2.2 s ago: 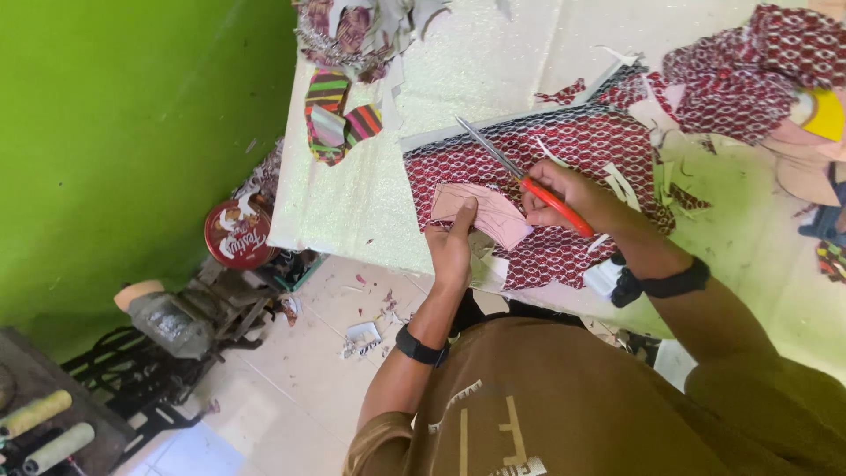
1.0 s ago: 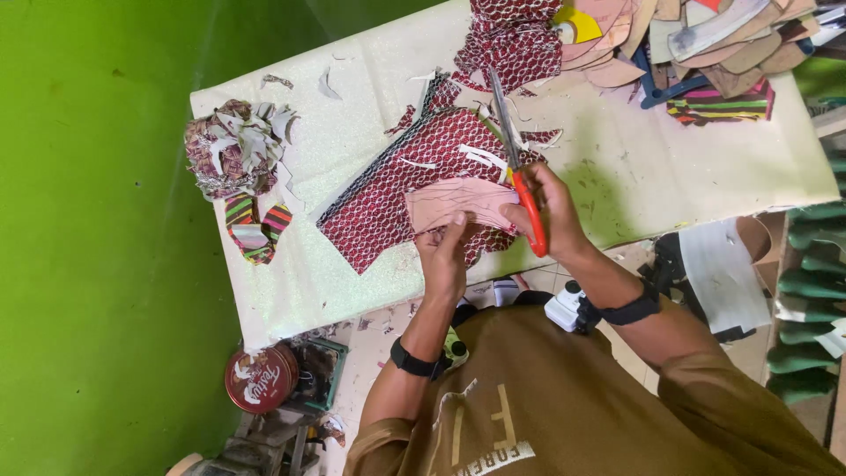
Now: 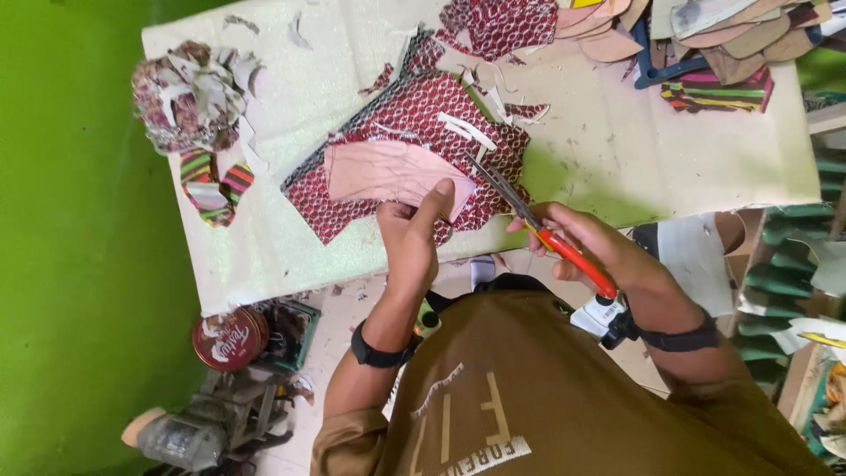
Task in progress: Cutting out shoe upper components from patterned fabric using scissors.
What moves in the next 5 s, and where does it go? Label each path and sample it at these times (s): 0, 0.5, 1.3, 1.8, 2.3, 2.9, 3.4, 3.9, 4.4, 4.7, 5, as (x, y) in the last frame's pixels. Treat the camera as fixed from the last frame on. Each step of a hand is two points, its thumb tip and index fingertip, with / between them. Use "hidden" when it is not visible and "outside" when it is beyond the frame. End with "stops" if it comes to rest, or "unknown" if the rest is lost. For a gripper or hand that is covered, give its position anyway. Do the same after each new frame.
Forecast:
orange-handled scissors: (538, 230) (485, 250) (464, 258) (472, 259) (473, 263) (474, 263) stops
pink shoe pattern piece backed with fabric: (397, 176) (373, 190) (359, 207) (358, 208) (361, 213) (362, 215) (364, 217) (376, 218) (384, 223) stops
left hand: (443, 188)/(440, 214) (418, 206)/(421, 215) (403, 219)/(406, 228) (404, 221)/(407, 230) (404, 224)/(409, 231) (404, 225)/(409, 239) (406, 227)/(409, 233) (417, 229)/(418, 232) (425, 236)/(426, 239) (426, 240)/(428, 241) (430, 241)/(434, 238)
right hand: (543, 272)/(518, 223) (487, 289)/(468, 252) (469, 306)/(455, 262) (475, 306)/(474, 271) (502, 313)/(464, 273) (484, 314)/(465, 273) (487, 318)/(495, 277) (493, 324)/(492, 276) (497, 326)/(494, 274) (494, 325)/(492, 274) (504, 330)/(497, 273)

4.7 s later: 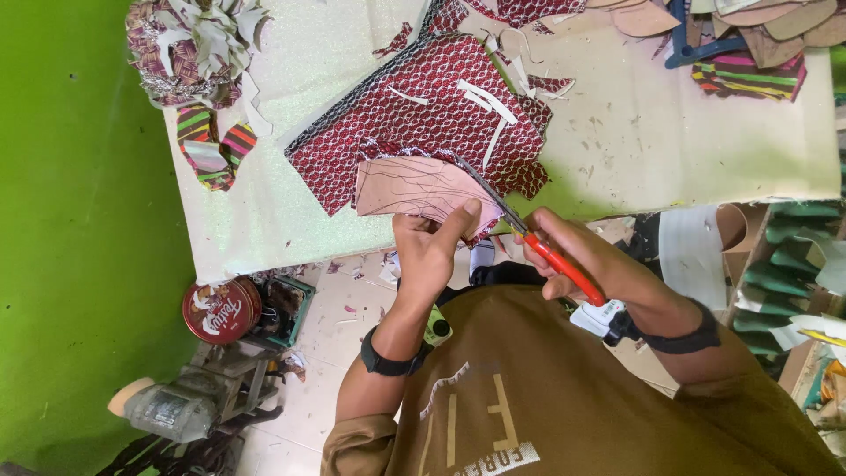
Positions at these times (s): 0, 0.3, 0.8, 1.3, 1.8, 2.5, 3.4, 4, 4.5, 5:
orange-handled scissors: (526, 234) (528, 233) (535, 236) (535, 236) (552, 235) (582, 160) (542, 181) (575, 232) (563, 234) (586, 241)
pink shoe pattern piece backed with fabric: (427, 189) (432, 189) (439, 189) (440, 194) (434, 194) (469, 183) (466, 189) (436, 173) (437, 170) (430, 179)
left hand: (472, 208)/(473, 209) (476, 209)/(480, 207) (483, 212)/(489, 206) (484, 217)/(489, 212) (475, 212)/(480, 207) (515, 200)/(519, 197) (475, 185)/(480, 188) (443, 167)/(449, 168) (441, 166)/(444, 163) (434, 175)/(432, 162)
right hand: (547, 305)/(535, 250) (558, 311)/(542, 250) (561, 310)/(549, 252) (567, 311)/(546, 252) (592, 306)/(550, 243) (540, 213)/(555, 168) (522, 224)/(537, 196) (604, 280)/(551, 237) (571, 236)/(541, 241) (603, 235)/(565, 256)

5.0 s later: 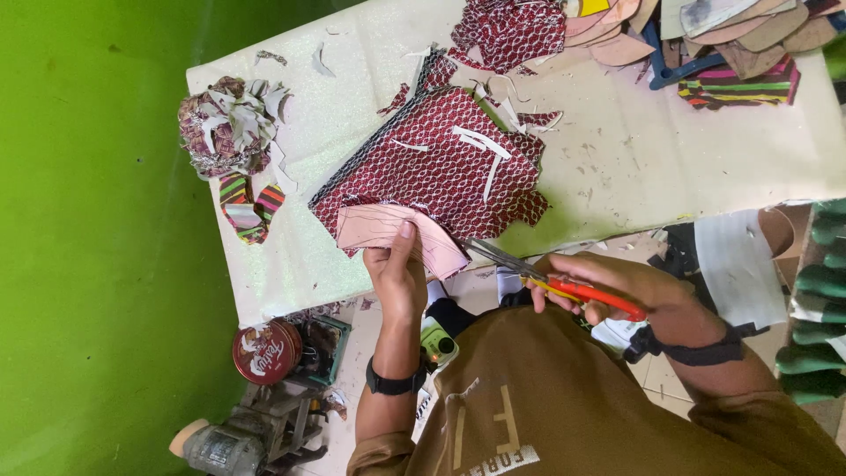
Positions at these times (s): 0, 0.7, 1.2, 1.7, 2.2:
orange-handled scissors: (549, 280) (516, 264) (501, 266) stops
pink shoe pattern piece backed with fabric: (402, 231) (427, 236) (416, 238) stops
left hand: (404, 228)/(404, 216) (432, 233)/(441, 240) (420, 234)/(430, 237) stops
right hand: (558, 275)/(536, 295) (525, 287)/(511, 281) (509, 301)/(495, 278) (510, 313)/(497, 281) (507, 316)/(511, 282)

